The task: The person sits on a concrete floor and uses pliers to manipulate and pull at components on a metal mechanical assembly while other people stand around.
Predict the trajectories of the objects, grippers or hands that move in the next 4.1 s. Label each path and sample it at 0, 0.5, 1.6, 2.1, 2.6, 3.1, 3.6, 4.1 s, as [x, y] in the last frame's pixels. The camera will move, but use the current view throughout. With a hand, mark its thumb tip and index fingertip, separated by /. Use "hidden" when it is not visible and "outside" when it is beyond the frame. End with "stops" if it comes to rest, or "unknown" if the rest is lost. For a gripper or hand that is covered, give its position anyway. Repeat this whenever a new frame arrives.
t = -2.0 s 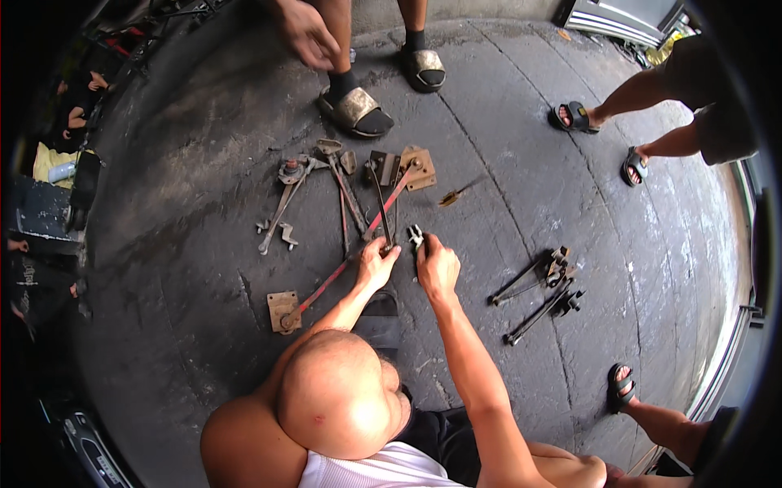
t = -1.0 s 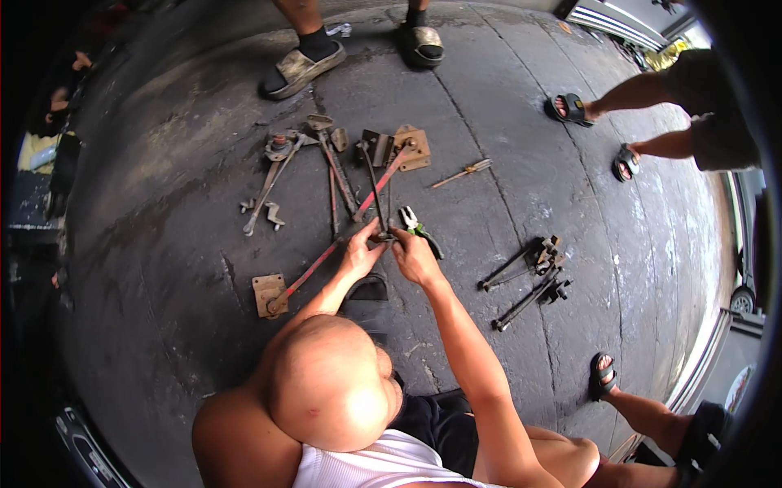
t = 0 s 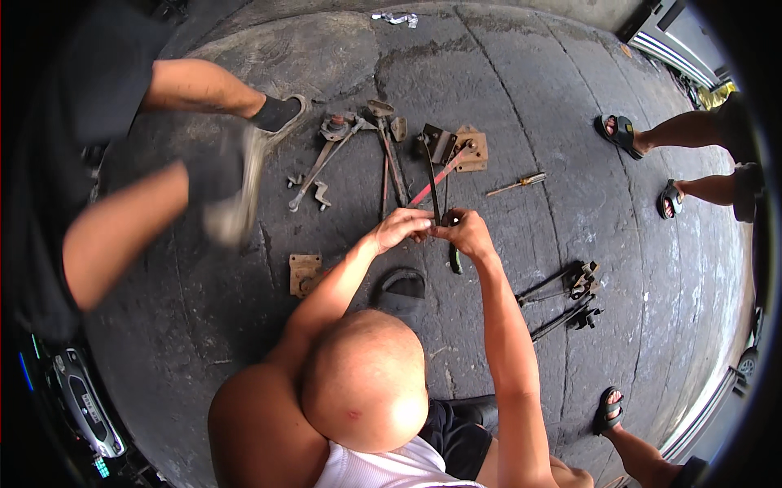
dark rod linkage with black bracket: [437, 173] [450, 157] [493, 199] [521, 210] [528, 214] [524, 214] [515, 234] [515, 228]
red rod linkage with rusty plate: [442, 174] [443, 169] [460, 201] [466, 202] [475, 217] [480, 216] [479, 251] [457, 258]
left hand: [429, 225]/[436, 216] [434, 185]/[452, 188] [448, 194]/[422, 200] [435, 193]/[413, 211] [444, 208]/[421, 225] [459, 210]/[436, 219] [474, 274]/[447, 263] [500, 237]/[485, 237]
right hand: [429, 232]/[443, 225] [453, 186]/[461, 188] [501, 236]/[496, 239] [519, 241]/[505, 244] [517, 247]/[505, 247] [515, 246]/[498, 257] [505, 280]/[500, 284] [505, 263]/[496, 276]

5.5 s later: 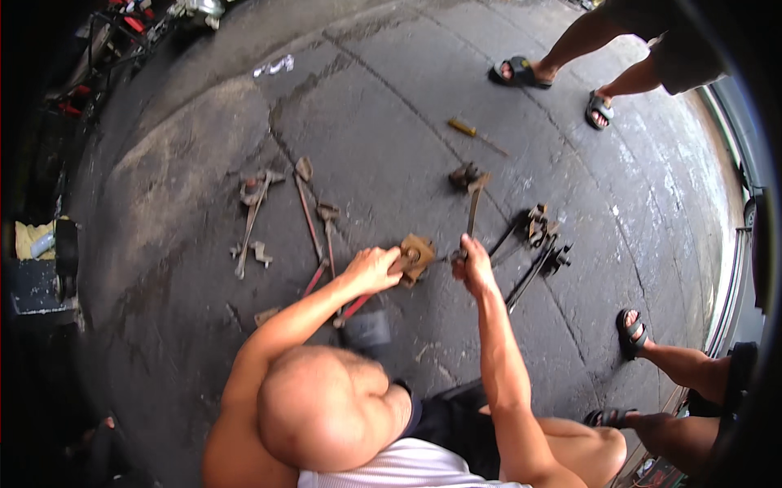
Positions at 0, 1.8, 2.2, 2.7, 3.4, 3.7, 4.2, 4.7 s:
dark rod linkage with black bracket: [472, 205] [493, 146] [437, 180] [407, 191] [410, 213] stops
red rod linkage with rusty plate: [391, 271] [381, 179] [375, 188] [376, 196] [383, 221] [389, 217] [381, 213] [379, 212]
left hand: [399, 272]/[394, 257] [420, 209]/[419, 192] [409, 210]/[408, 189] [405, 232]/[395, 207] [406, 264]/[401, 260] [386, 238]/[389, 244] [383, 229]/[374, 232] [380, 238]/[367, 240]
right hand: [463, 234]/[461, 243] [517, 172]/[526, 175] [466, 188]/[471, 190] [433, 210]/[438, 208] [416, 250]/[435, 245] [412, 236]/[420, 236] [408, 245]/[405, 224] [410, 258]/[410, 242]

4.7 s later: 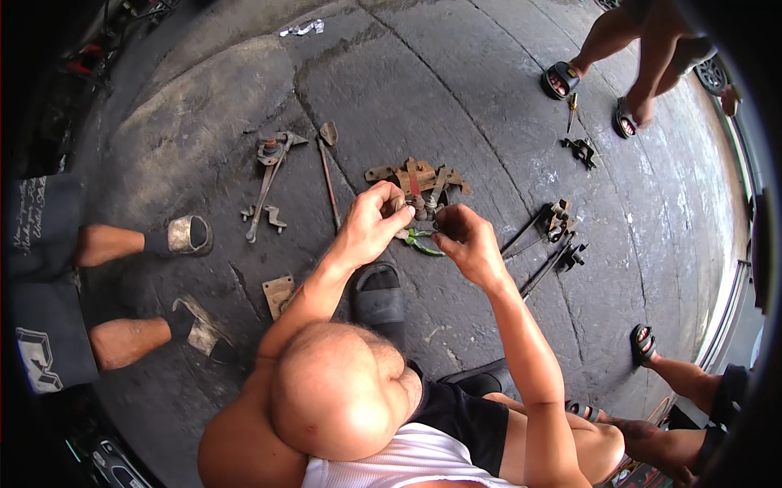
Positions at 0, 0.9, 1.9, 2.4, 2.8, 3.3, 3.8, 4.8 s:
dark rod linkage with black bracket: [441, 190] [463, 216] [453, 208] [450, 213] [446, 214] [450, 215] [454, 213] [447, 224]
red rod linkage with rusty plate: [414, 184] [442, 207] [434, 205] [429, 198] [429, 197] [431, 201] stops
red rod linkage with rusty plate: [305, 268] [305, 268] [305, 268] [339, 237] [334, 199] [344, 191] [346, 191] [420, 190]
left hand: [412, 212]/[398, 211] [446, 213]/[451, 197] [429, 208]/[434, 199] [347, 237]/[331, 213] [351, 200]/[335, 187] [348, 179]/[336, 179] [356, 200]/[339, 189] [422, 211]/[439, 186]
right hand: [439, 235]/[440, 219] [457, 221]/[463, 209] [430, 223]/[441, 197] [439, 208]/[446, 197] [434, 209]/[441, 199] [449, 208]/[450, 197] [452, 205]/[455, 195] [435, 232]/[442, 210]

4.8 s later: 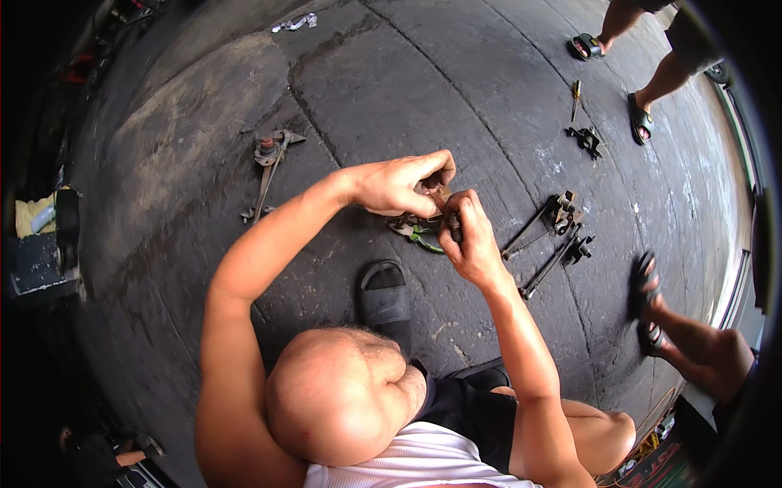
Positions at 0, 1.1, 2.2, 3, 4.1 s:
red rod linkage with rusty plate: [424, 193] [437, 198] [438, 202] [432, 199] [443, 192]
left hand: [427, 212]/[444, 185] [419, 186]/[428, 189] [431, 185]/[427, 175] [435, 182]/[437, 172] [437, 173]/[444, 165]
right hand: [441, 231]/[447, 209] [443, 214]/[453, 195] [423, 209]/[445, 190] [418, 212]/[453, 189] [421, 201]/[449, 186]

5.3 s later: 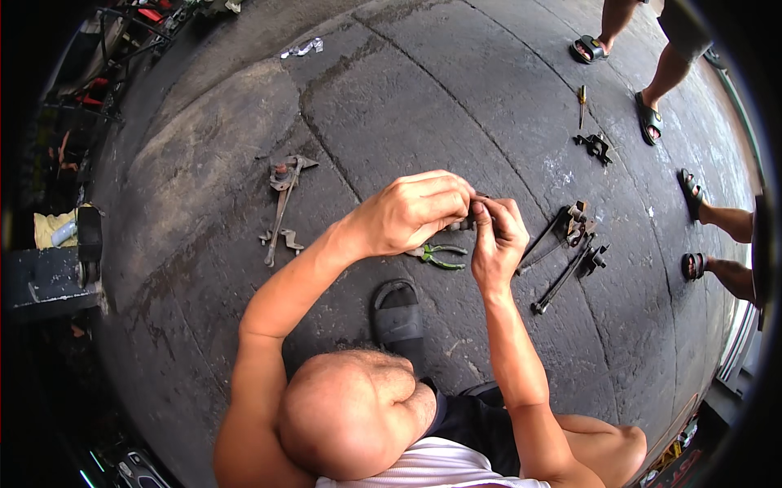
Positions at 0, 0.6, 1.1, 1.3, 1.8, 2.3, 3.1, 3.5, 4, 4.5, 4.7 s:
dark rod linkage with black bracket: [467, 217] [473, 209] [478, 202] [472, 204] [461, 213] [458, 216] [462, 224] [460, 229] [463, 232] [470, 226] [466, 223]
red rod linkage with rusty plate: [459, 220] [461, 211] [462, 203] [443, 203] [436, 204] [439, 204] [444, 213] [446, 215] [447, 216] [451, 213] [462, 213]
red rod linkage with rusty plate: [452, 223] [452, 215] [453, 210] [431, 215] [418, 227] [417, 229] [417, 237] [423, 238] [425, 238] [427, 234] [448, 230]
gray rod linkage with pivot mount: [282, 201] [282, 201] [282, 201] [282, 201] [282, 201] [281, 199] [320, 243] [292, 197] [367, 179] [415, 184] [386, 196]
left hand: [456, 224]/[458, 214] [499, 218]/[503, 201] [478, 230]/[474, 190] [477, 241]/[470, 188] [338, 190]/[315, 168] [274, 249]/[267, 235] [270, 216]/[268, 211] [255, 171]/[245, 174] [368, 165]/[357, 161] [423, 180]/[411, 165] [455, 198]/[458, 173]
right hand: [476, 202]/[476, 198] [471, 216]/[483, 197] [487, 204]/[487, 187] [489, 196]/[487, 182] [486, 197]/[489, 183] [482, 198]/[486, 188] [471, 195]/[475, 197] [476, 200]/[479, 199] [470, 204]/[486, 216] [469, 204]/[489, 200] [465, 204]/[490, 200]

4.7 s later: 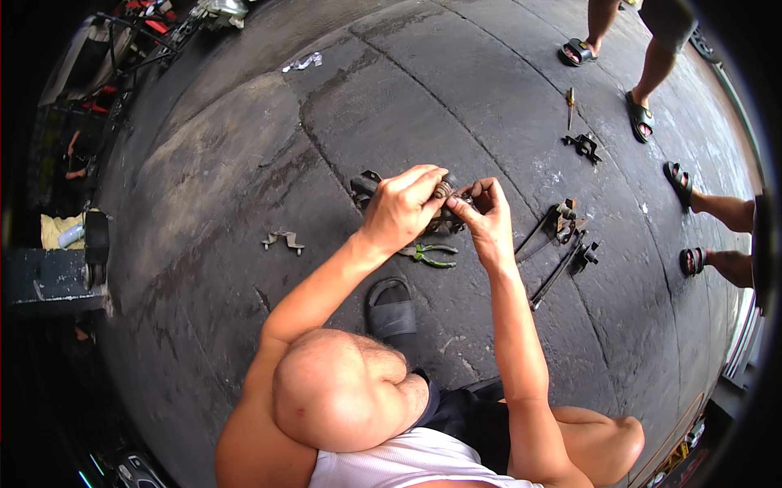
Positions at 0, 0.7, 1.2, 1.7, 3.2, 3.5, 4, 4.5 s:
dark rod linkage with black bracket: [453, 217] [474, 208] [478, 202] [469, 212] [485, 213] [469, 213] [470, 229] [488, 214]
red rod linkage with rusty plate: [450, 207] [448, 204] [448, 212] [445, 216] [477, 214] [453, 221] [457, 232] [461, 229]
red rod linkage with rusty plate: [436, 223] [423, 227] [421, 229] [419, 235] hidden [433, 240] [443, 247] [446, 247]
gray rod linkage with pivot mount: [376, 190] [338, 168] [329, 159] [333, 175] [405, 185] [396, 167] [451, 207] [461, 206]
left hand: [441, 192]/[442, 169] [369, 174]/[369, 158] [484, 198]/[507, 172] [487, 200]/[496, 190] [480, 220]/[482, 200] [465, 206]/[495, 192] [467, 214]/[479, 211] [456, 201]/[469, 196]
right hand: [451, 199]/[475, 195] [468, 194]/[484, 184] [481, 194]/[501, 175] [491, 200]/[502, 198] [481, 192]/[486, 192] [481, 199]/[480, 194] [461, 236]/[485, 192] [444, 224]/[471, 195]

